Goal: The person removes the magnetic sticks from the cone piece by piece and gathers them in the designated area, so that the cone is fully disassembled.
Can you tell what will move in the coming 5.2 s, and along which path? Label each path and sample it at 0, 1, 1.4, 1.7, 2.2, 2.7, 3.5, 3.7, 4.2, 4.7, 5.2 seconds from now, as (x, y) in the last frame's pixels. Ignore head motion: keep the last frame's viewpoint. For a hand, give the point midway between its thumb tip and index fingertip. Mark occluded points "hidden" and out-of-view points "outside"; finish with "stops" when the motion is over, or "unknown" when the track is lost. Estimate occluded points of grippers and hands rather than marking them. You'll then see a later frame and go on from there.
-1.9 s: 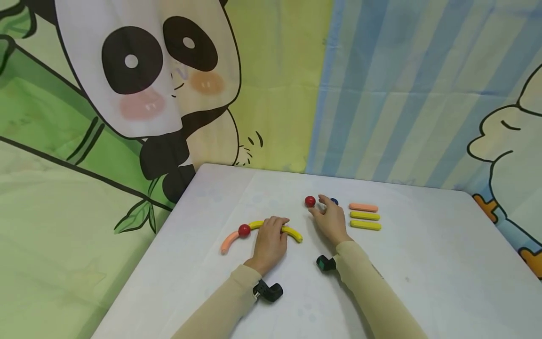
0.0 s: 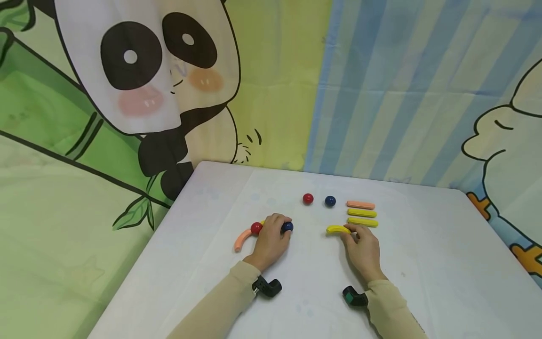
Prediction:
curved yellow magnetic stick: (338, 229) (363, 231) stops
blue magnetic ball: (288, 227) (288, 226) (290, 228) (291, 229) (290, 229) (307, 242) (313, 249) (313, 249) (320, 235) (316, 213) (314, 208)
curved yellow magnetic stick: (263, 223) (263, 222) (266, 222) (281, 223) (279, 222) (294, 230) (301, 237) stops
curved pink magnetic stick: (241, 238) (241, 238) (242, 236) (244, 235) (243, 236) (256, 237) stops
left hand: (289, 226) (290, 226) (291, 228) (289, 223) (278, 222) (289, 229) (297, 236) stops
right hand: (343, 230) (370, 232) (372, 232) (375, 231) (370, 232) (338, 237) (308, 250) (308, 251) (316, 234) (313, 212) (312, 208)

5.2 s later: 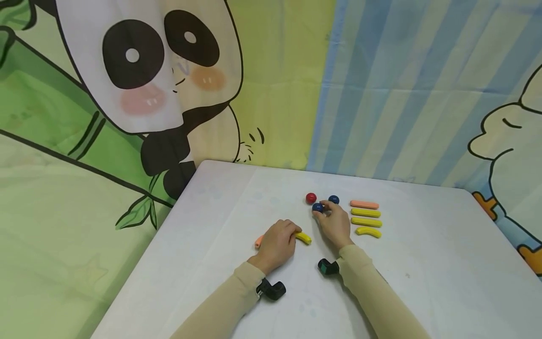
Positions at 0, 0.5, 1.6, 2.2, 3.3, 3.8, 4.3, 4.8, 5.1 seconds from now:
curved yellow magnetic stick: (302, 236) (302, 236) (303, 238) (313, 237) (323, 235) (338, 235) (356, 238) (369, 240) (369, 239)
right hand: (315, 208) (315, 207) (308, 244) (314, 241) (326, 238) (341, 238) (359, 240) (374, 242) (375, 241)

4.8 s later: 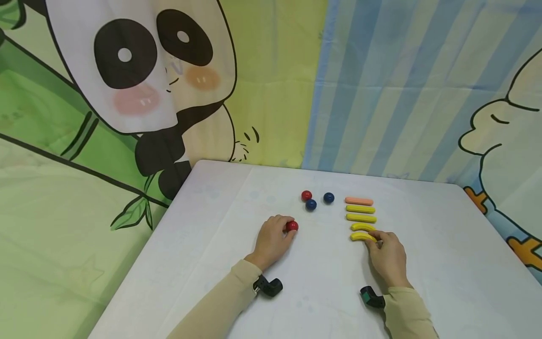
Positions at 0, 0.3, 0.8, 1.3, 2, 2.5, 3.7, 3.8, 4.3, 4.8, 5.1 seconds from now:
red magnetic ball: (292, 226) (292, 226) (300, 230) (307, 235) (320, 241) (321, 239) (323, 209) stops
curved pink magnetic stick: hidden hidden hidden (292, 234) (303, 234) stops
right hand: (368, 238) (370, 237) (362, 233) (327, 238) (315, 240) (317, 239) (321, 208) (321, 208) (323, 208) (315, 228) (303, 237)

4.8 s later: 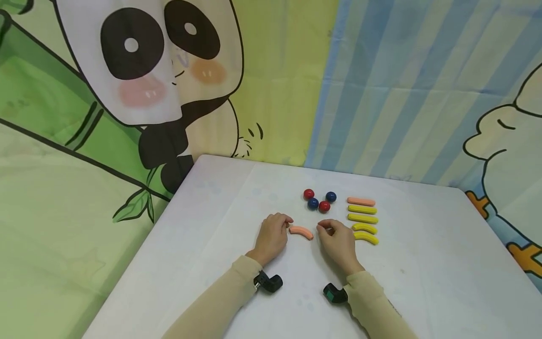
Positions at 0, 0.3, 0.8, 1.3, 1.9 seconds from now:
curved pink magnetic stick: (302, 231) (302, 231) (305, 232) (319, 235) (352, 246)
right hand: (317, 227) (305, 236) (308, 235) (323, 237) (358, 249)

